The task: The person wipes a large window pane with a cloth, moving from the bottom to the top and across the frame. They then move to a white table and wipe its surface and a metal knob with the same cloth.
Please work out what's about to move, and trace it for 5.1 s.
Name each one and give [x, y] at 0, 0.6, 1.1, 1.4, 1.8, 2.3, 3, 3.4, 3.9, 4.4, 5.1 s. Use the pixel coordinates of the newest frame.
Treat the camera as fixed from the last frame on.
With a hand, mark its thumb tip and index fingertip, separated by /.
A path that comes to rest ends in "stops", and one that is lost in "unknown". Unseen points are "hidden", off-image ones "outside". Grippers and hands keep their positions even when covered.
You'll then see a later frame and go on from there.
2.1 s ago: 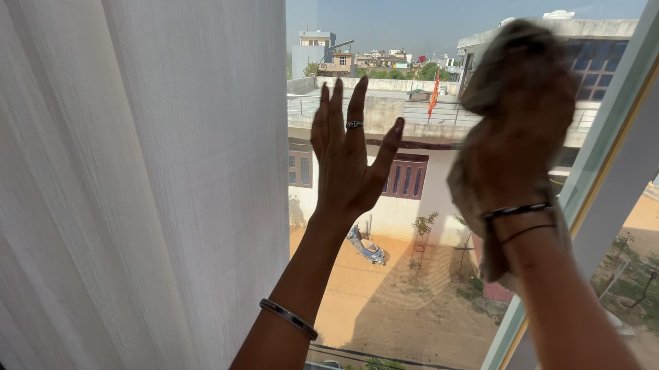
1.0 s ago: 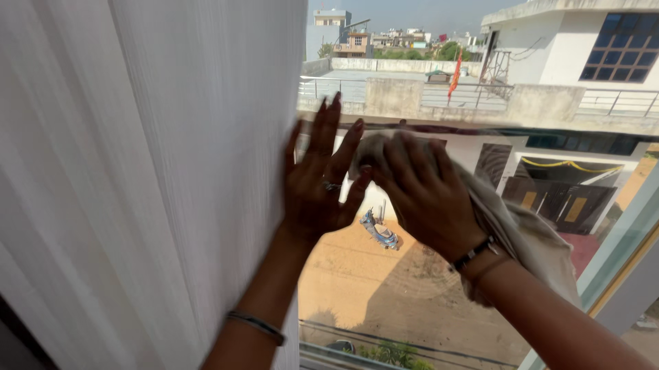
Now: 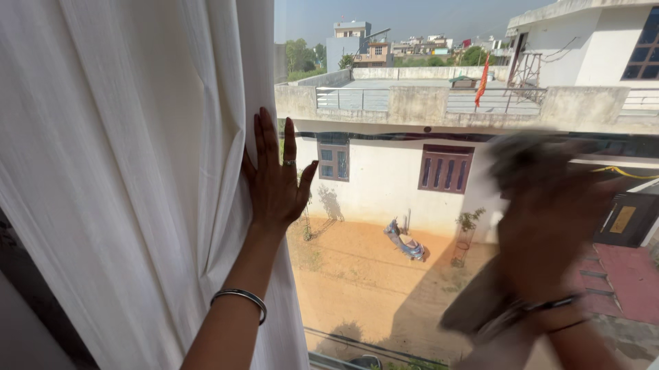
beige cloth: [505, 257] [419, 194] [479, 254] [409, 236] [433, 257] [489, 319] [430, 339] outside outside outside hidden
white curtain: [154, 175] [161, 170] [153, 175] [155, 176] [160, 181] [168, 196] [218, 246] stops
left hand: [315, 159]/[289, 118] [312, 159]/[278, 118] [325, 167]/[280, 118] [316, 163]/[277, 120] [313, 160]/[275, 120] [310, 158]/[274, 121] [383, 234]/[396, 216] [397, 330]/[387, 282] outside outside unknown
right hand: [520, 188]/[541, 155] [369, 89]/[360, 42] [494, 140]/[511, 100] [388, 110]/[384, 64] [445, 145]/[440, 114] [516, 274]/[548, 251] [429, 314]/[435, 262] [388, 369]/[402, 289] outside outside unknown

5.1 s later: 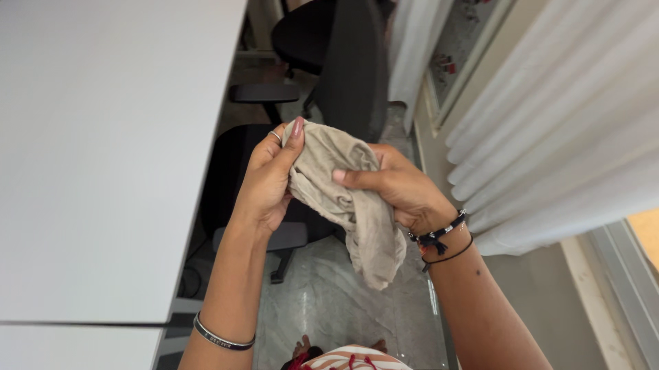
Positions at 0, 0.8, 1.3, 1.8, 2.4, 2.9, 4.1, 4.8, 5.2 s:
beige cloth: [350, 195] [185, 274] [151, 307] [76, 355] hidden hidden hidden hidden hidden
left hand: [299, 120]/[315, 134] [98, 279]/[114, 272] outside outside unknown
right hand: [334, 173]/[322, 158] [158, 246]/[149, 248] [99, 281]/[98, 286] outside unknown

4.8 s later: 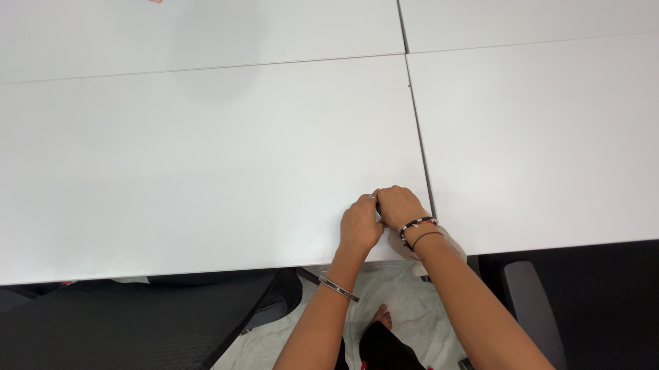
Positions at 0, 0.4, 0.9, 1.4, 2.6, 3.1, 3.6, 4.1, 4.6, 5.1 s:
beige cloth: [402, 245] [401, 243] [441, 245] [399, 245] [396, 248] [409, 242] [410, 239] [411, 241] [411, 233] [413, 266]
small steel cup: [380, 207] [379, 200] [386, 202] hidden hidden [391, 202] stops
left hand: [381, 223]/[376, 192] [388, 227]/[377, 184] [383, 225]/[380, 191] [384, 228]/[377, 199] [376, 222]/[373, 199] [391, 224]/[381, 193] [405, 210]/[397, 208] [407, 222]/[405, 200] [423, 233]/[412, 217] [409, 228]/[398, 226]
right hand: [386, 216]/[382, 206] [385, 220]/[388, 210] [389, 218]/[388, 215] [383, 218]/[379, 204] [386, 208]/[382, 206] [407, 201]/[407, 193] [413, 206]/[413, 195] [408, 200]/[407, 193] [412, 194]/[403, 200] [401, 203]/[395, 198]

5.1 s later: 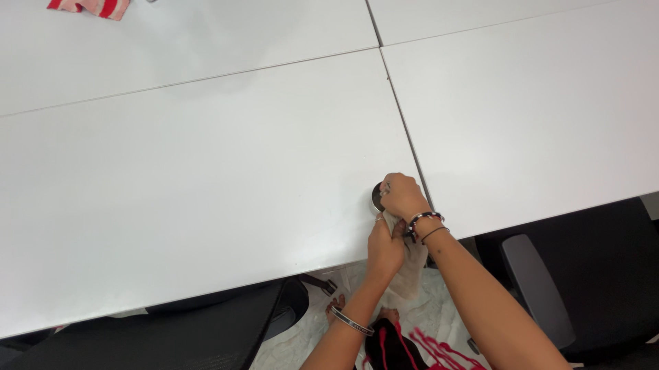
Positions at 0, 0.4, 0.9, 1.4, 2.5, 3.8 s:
beige cloth: [410, 257] [406, 253] [402, 246] [397, 245] [420, 232] [425, 253]
left hand: [401, 220]/[390, 220] [392, 220]/[390, 219] [385, 210]/[380, 209] [389, 211]/[380, 209] [413, 216]/[414, 209] [408, 225]/[412, 220]
right hand: [390, 196]/[383, 192] [381, 207]/[397, 184] [384, 197]/[392, 197] [387, 193]/[389, 195] [393, 177]/[397, 193] [396, 198]/[391, 190]

